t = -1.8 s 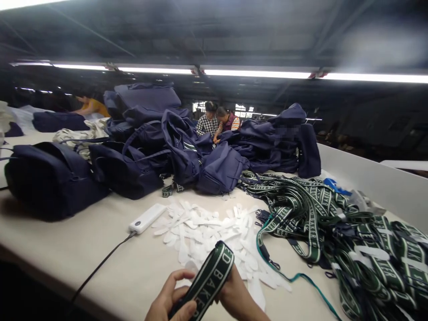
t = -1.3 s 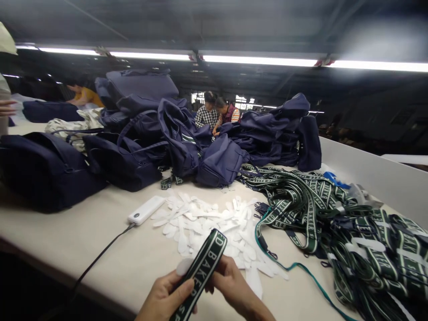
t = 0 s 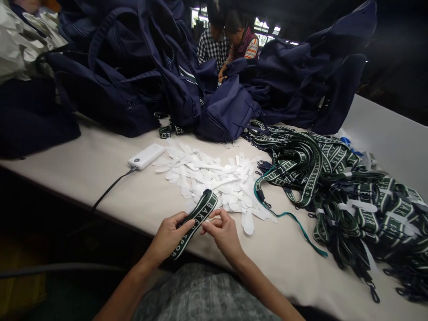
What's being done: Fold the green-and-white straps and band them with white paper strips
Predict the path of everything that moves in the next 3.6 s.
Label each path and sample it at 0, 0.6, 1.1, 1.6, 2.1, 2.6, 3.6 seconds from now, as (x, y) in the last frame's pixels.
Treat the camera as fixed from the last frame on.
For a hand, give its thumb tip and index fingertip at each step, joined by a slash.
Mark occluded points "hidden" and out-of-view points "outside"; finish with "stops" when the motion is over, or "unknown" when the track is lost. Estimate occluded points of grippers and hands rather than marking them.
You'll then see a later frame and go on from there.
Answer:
green-and-white lettered strap: (195, 221) (197, 241) (207, 253) (203, 258) (203, 256) (203, 256) (210, 252)
white paper strip: (207, 223) (200, 225) (201, 235) (201, 236) (199, 238) (203, 234) (210, 236)
left hand: (197, 220)/(199, 220) (204, 234)/(208, 225) (205, 245)/(202, 241) (202, 237)/(201, 242) (197, 235)/(200, 240) (198, 242)/(204, 238) (208, 236)/(207, 241)
right hand: (202, 222)/(208, 220) (204, 228)/(198, 228) (201, 241)/(202, 230) (200, 241)/(201, 230) (201, 238)/(203, 240) (205, 236)/(205, 238) (207, 239)/(213, 247)

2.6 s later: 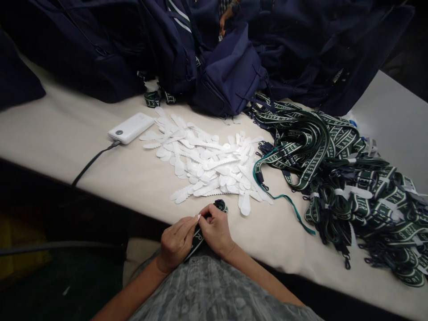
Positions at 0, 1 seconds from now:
left hand: (193, 224)/(200, 220) (204, 220)/(203, 224)
right hand: (201, 218)/(201, 220) (203, 222)/(210, 229)

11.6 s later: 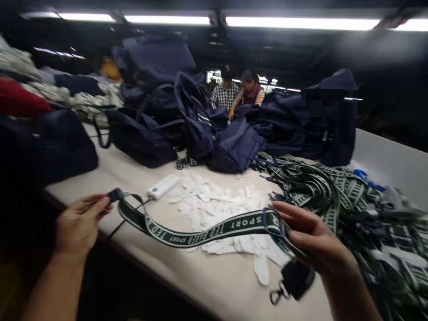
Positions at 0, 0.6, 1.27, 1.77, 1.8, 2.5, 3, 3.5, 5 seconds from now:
green-and-white lettered strap: (201, 237) (155, 207) (125, 202) (146, 232) (153, 243) (178, 211) (170, 243) (204, 217) (196, 220)
left hand: (117, 199)/(109, 200) (146, 257)/(148, 202) (68, 161)/(68, 157) unknown
right hand: (286, 235)/(270, 205) (155, 191)/(134, 128) (220, 252)/(205, 202) outside outside (193, 226)/(196, 226) (199, 281)/(180, 274) (224, 246)/(207, 256) (210, 240)/(199, 250)

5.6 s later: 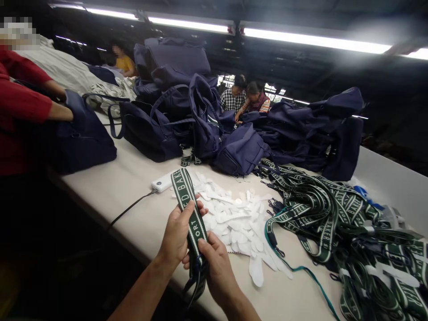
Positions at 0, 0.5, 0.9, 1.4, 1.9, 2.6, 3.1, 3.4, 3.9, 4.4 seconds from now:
green-and-white lettered strap: (191, 221) (182, 216) (174, 209) (201, 212) (270, 218) (224, 214) (217, 226) (213, 224) (213, 227) (203, 225)
left hand: (197, 200)/(198, 197) (185, 191)/(187, 188) (170, 181)/(175, 180) unknown
right hand: (201, 237)/(193, 243) (200, 243)/(193, 246) (198, 247)/(197, 244) (223, 246)/(215, 239) (277, 211)/(275, 217) (240, 216)/(242, 223) (231, 219)/(228, 214) (224, 220)/(220, 227) (221, 216)/(217, 220) (205, 231)/(210, 215)

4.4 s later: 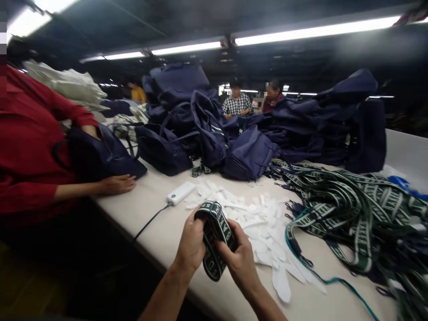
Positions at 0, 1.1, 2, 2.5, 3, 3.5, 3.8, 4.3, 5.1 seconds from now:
green-and-white lettered strap: (214, 234) (233, 231) (233, 235) (221, 244) (216, 251) (231, 255) (261, 298) (244, 275) (187, 220)
left hand: (212, 209)/(211, 205) (230, 223)/(229, 217) (228, 229)/(234, 223) (224, 227)/(229, 238) (215, 224)/(232, 244) (235, 259)/(239, 275) (263, 313)/outside (244, 281)/(246, 290) (190, 215)/(190, 219)
right hand: (217, 240)/(221, 223) (228, 241)/(225, 234) (234, 220)/(228, 218) (220, 225)/(216, 227) (222, 224)/(224, 215) (242, 229)/(236, 219) (268, 263)/(266, 259) (266, 226)/(258, 231) (224, 202)/(224, 202)

